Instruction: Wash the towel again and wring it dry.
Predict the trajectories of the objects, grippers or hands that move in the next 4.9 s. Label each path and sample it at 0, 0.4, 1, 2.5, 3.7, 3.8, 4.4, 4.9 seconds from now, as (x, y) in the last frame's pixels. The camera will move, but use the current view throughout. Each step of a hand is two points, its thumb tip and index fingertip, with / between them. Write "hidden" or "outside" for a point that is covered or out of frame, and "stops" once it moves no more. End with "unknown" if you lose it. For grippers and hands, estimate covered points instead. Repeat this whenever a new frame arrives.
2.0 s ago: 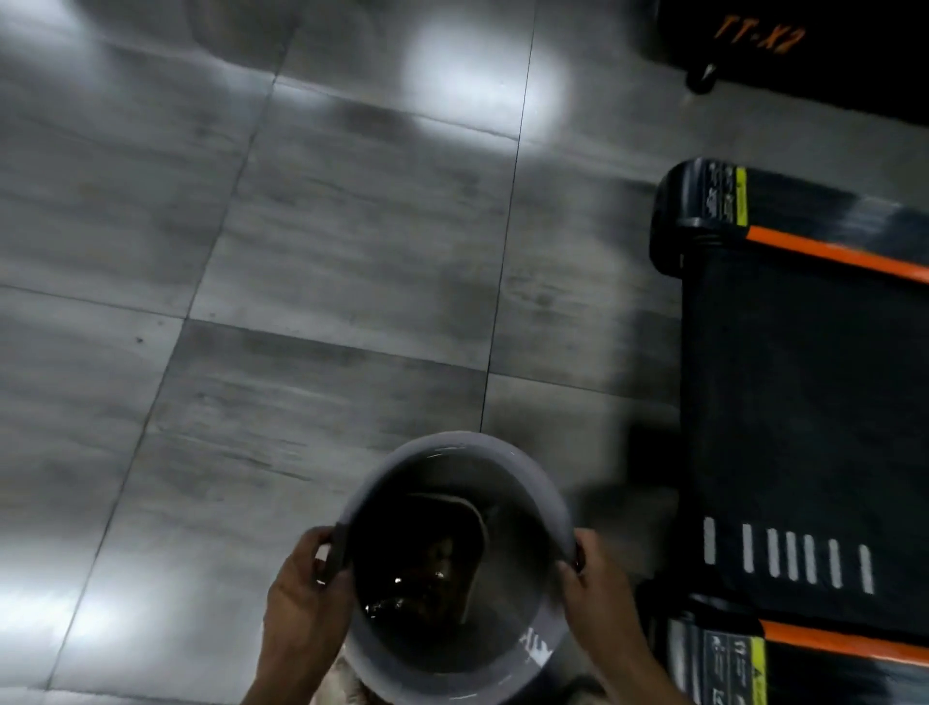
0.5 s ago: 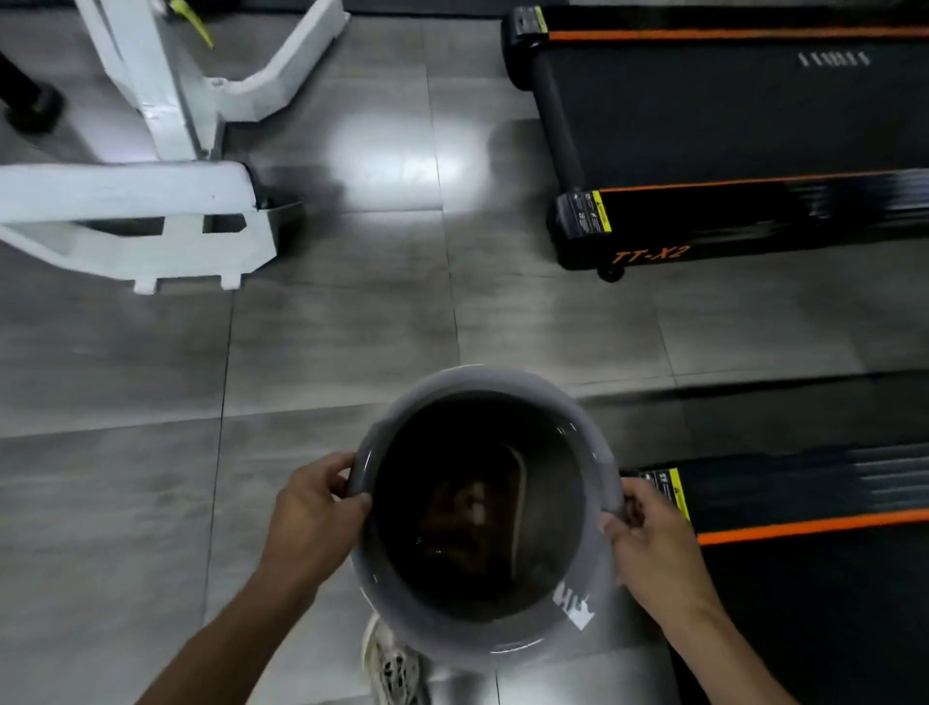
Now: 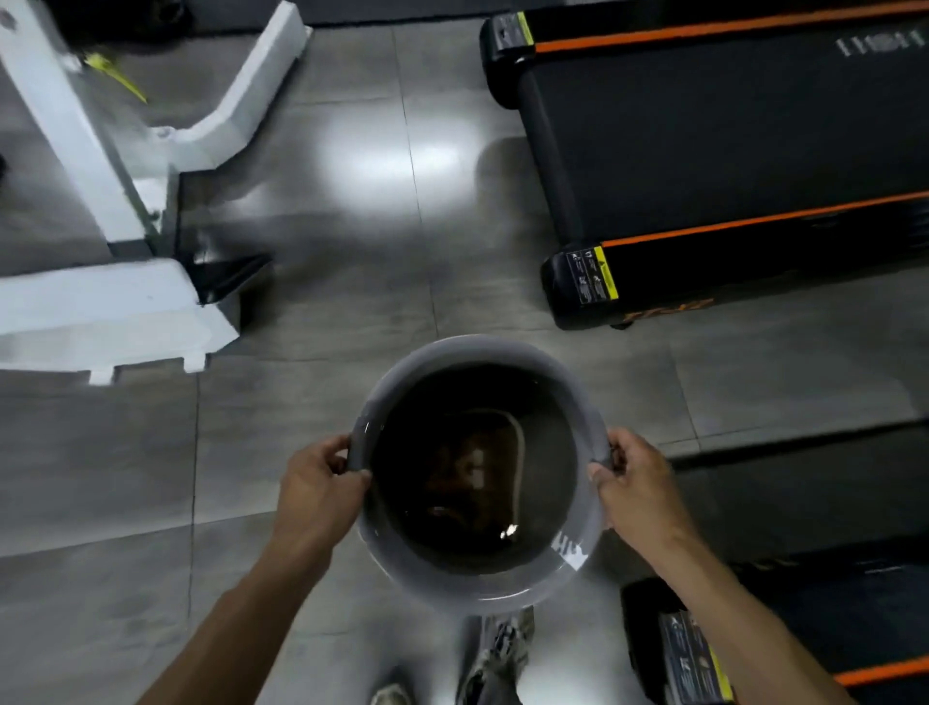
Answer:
round gray plastic basin: (479, 474) (481, 316) (468, 242) (460, 289) stops
brown towel with white trim: (467, 477) (470, 322) (464, 250) (453, 294) (460, 278) (456, 285) (451, 284) (453, 274)
left hand: (374, 473)/(389, 435) (387, 323)/(403, 286) (402, 244)/(399, 229) (444, 295)/(451, 276) (435, 268)/(437, 256) (440, 283)/(442, 261) (443, 261)/(461, 268) (448, 266)/(458, 268)
right hand: (594, 459)/(591, 453) (573, 315)/(569, 305) (536, 242)/(535, 238) (464, 281)/(469, 265) (479, 259)/(469, 259) (471, 281)/(466, 272) (457, 274)/(446, 268) (446, 260)/(450, 256)

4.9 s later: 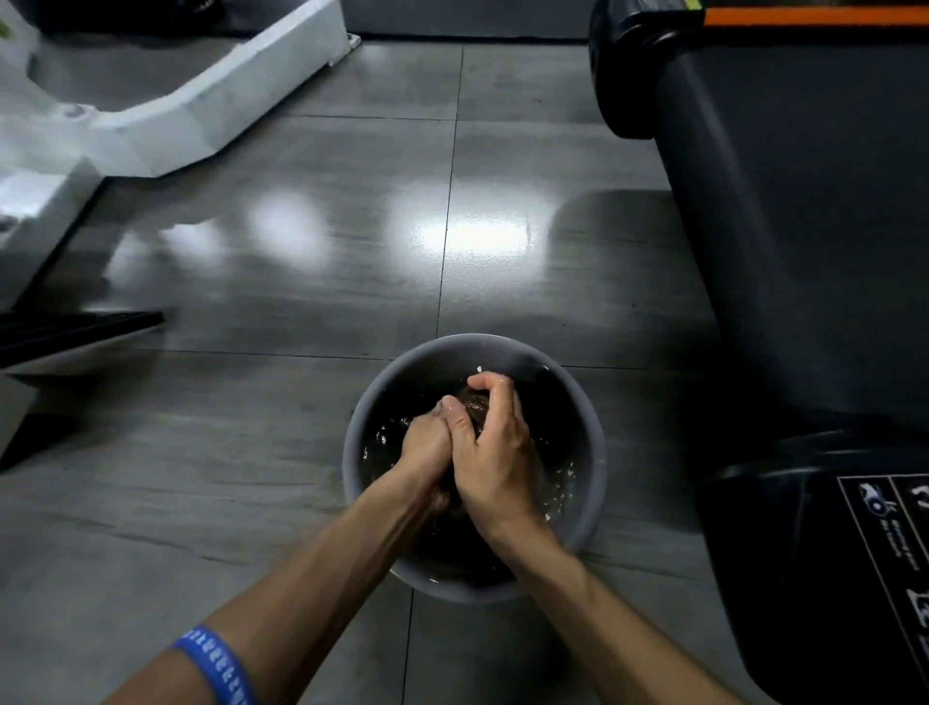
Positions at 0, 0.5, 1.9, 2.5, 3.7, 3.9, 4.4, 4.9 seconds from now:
brown towel with white trim: (463, 432) (466, 471) (474, 477) (463, 435) (466, 436) (458, 438) (472, 463) (471, 483)
left hand: (458, 405)/(479, 415) (451, 486)/(473, 436) (451, 459)/(455, 424) (459, 418)/(479, 425) (461, 422)/(483, 432) (467, 414)/(481, 425) (464, 440)/(460, 445) (448, 510)/(461, 437)
right hand: (450, 399)/(465, 387) (478, 498)/(475, 444) (498, 483)/(489, 432) (437, 427)/(437, 394) (451, 421)/(450, 393) (438, 411)/(449, 390) (497, 494)/(512, 439) (507, 476)/(492, 443)

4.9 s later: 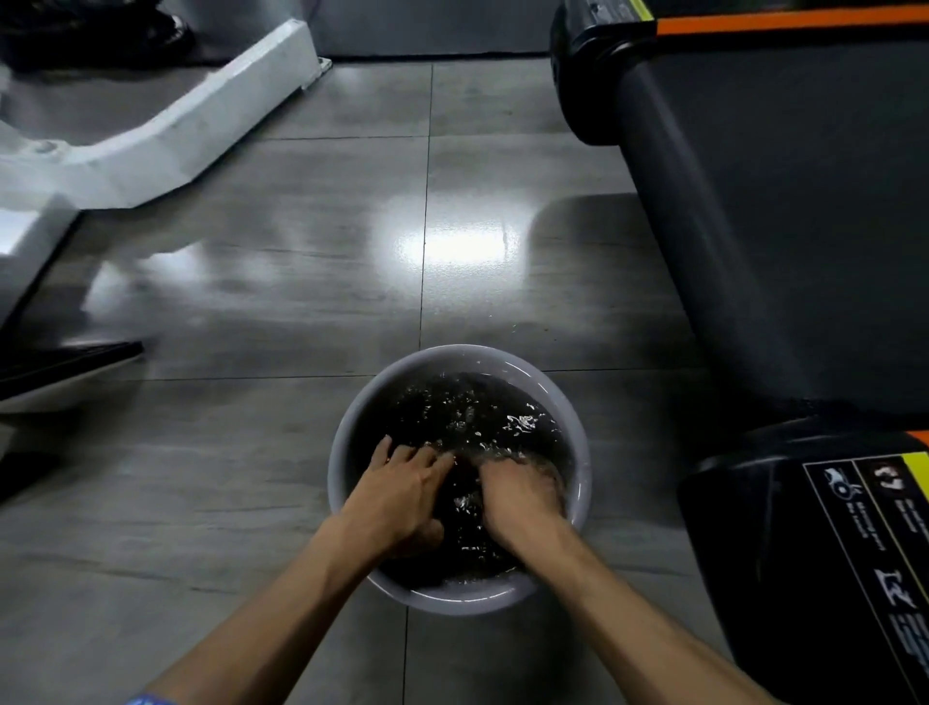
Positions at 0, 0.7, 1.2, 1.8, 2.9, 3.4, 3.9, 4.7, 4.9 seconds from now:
brown towel with white trim: (460, 494) (461, 414) (461, 420) (464, 430) (464, 444) (456, 437) (478, 411) (756, 316) (858, 251)
left hand: (438, 523)/(448, 448) (441, 443)/(454, 430) (480, 493)/(487, 392) (458, 440)/(484, 381) (455, 461)/(469, 430) (452, 462)/(462, 445) (468, 454)/(493, 357) (773, 179)/(736, 214) (870, 105)/(865, 65)
right hand: (495, 485)/(479, 453) (495, 433)/(472, 368) (475, 442)/(479, 395) (484, 378)/(427, 410) (464, 435)/(463, 409) (467, 415)/(462, 398) (479, 447)/(472, 364) (836, 207)/(809, 227) outside

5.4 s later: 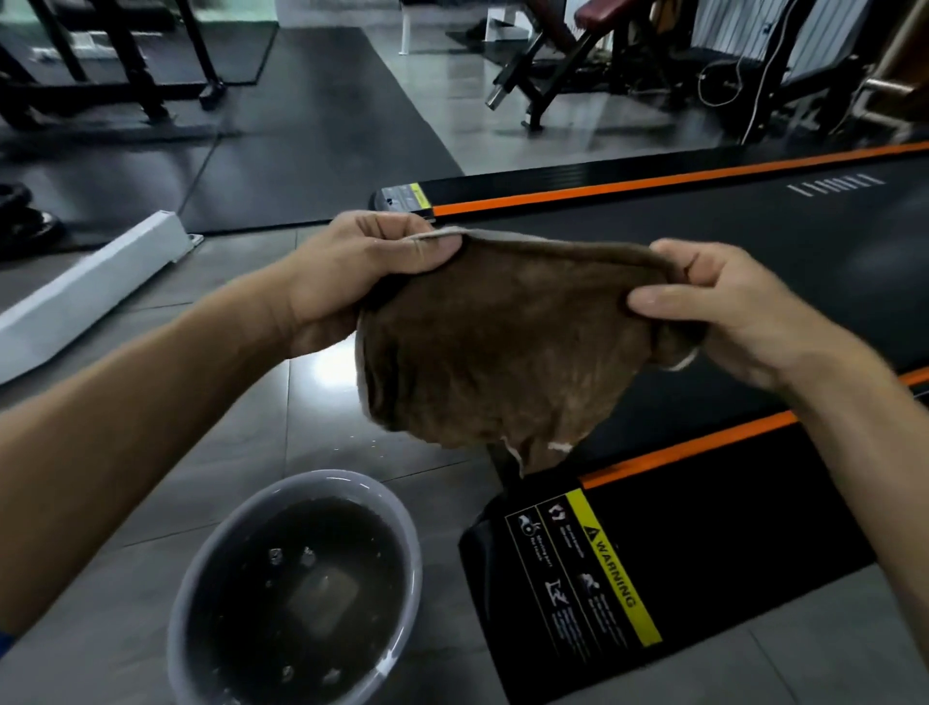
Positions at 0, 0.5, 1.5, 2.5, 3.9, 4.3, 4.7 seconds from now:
brown towel with white trim: (508, 337) (602, 298) (596, 355) (593, 359) (616, 356) (602, 358) (575, 378)
left hand: (457, 250)/(459, 264) (501, 213)/(496, 206) (497, 332)/(502, 321) (494, 397)/(508, 395) (525, 391)/(528, 371) (499, 331)/(504, 314) (490, 381)/(489, 337)
right hand: (631, 305)/(635, 294) (735, 208)/(766, 192) (705, 350)/(729, 338) (707, 396)/(689, 400) (692, 328)/(674, 339) (695, 335)/(678, 330) (674, 338)/(682, 308)

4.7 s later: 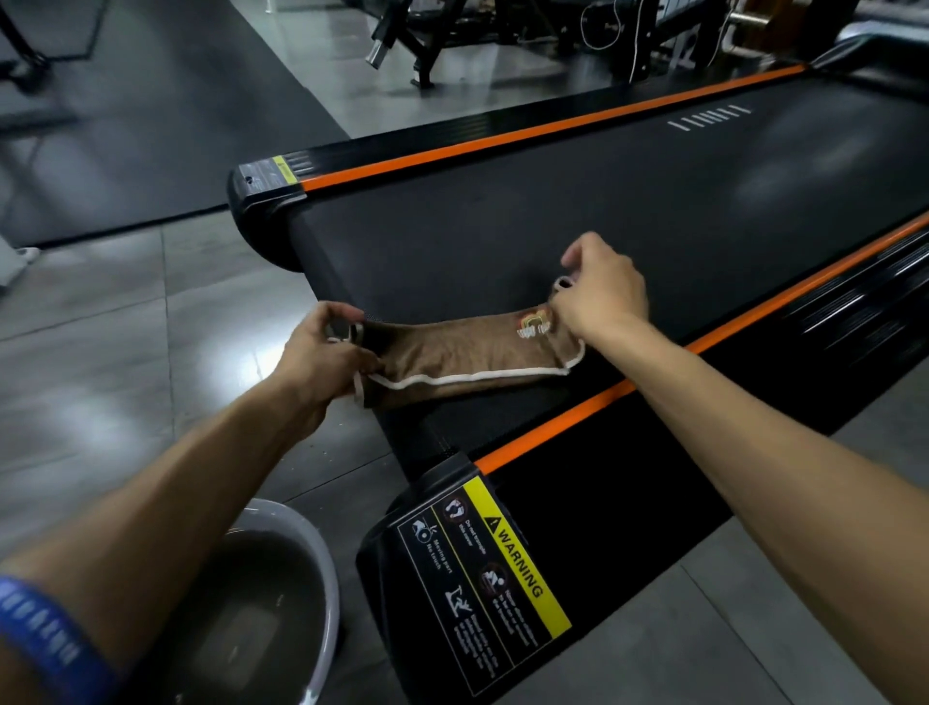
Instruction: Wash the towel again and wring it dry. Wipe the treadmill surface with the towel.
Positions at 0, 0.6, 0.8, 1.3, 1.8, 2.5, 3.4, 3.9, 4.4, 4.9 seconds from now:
brown towel with white trim: (467, 353) (480, 339) (501, 346) (500, 330) (710, 311) (734, 286) (730, 232) (753, 139) (748, 168) (745, 167)
left hand: (374, 373)/(365, 323) (457, 289)/(425, 251) (484, 296)/(479, 275) (437, 370)/(449, 354) (555, 381)/(534, 323) (620, 376)/(563, 307) (684, 182)/(664, 178) (708, 207)/(659, 188) (696, 186)/(660, 177) (714, 177)/(685, 149)
right hand: (563, 293)/(567, 260) (554, 292)/(544, 299) (546, 274)/(550, 322) (498, 316)/(506, 312) (724, 329)/(740, 299) (732, 289)/(751, 271) (714, 241)/(722, 220) (762, 155)/(767, 137) (764, 182)/(748, 171) (755, 182)/(745, 170)

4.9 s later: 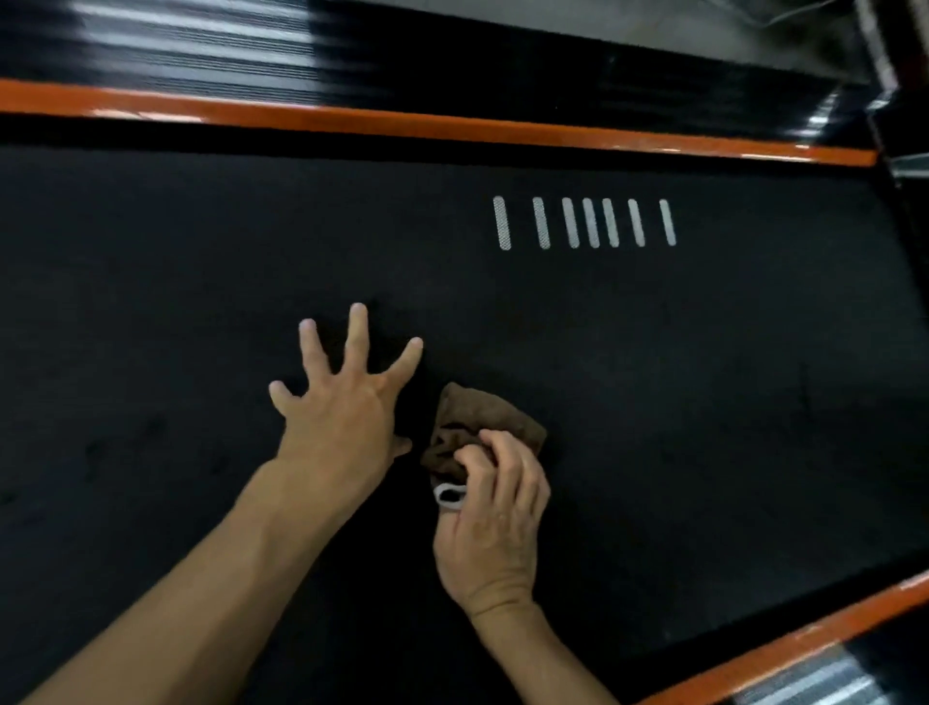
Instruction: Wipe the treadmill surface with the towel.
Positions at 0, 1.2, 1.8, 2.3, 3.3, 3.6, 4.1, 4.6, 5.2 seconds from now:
brown towel with white trim: (480, 435) (485, 450) (791, 423) (865, 345) (837, 290) (822, 332) (830, 425) (837, 375) (866, 260)
left hand: (410, 430)/(418, 328) (383, 440)/(418, 349) (718, 427)/(720, 368) (773, 421)/(768, 350) (744, 426)/(759, 327) (751, 427)/(760, 330) (758, 431)/(758, 336) (796, 377)/(778, 338) (817, 400)/(830, 302)
right hand: (459, 486)/(465, 450) (507, 481)/(484, 443) (825, 403)/(796, 402) (839, 363)/(820, 343) (825, 307)/(828, 278) (809, 353)/(809, 319) (818, 446)/(820, 407) (834, 390)/(836, 356) (871, 272)/(873, 244)

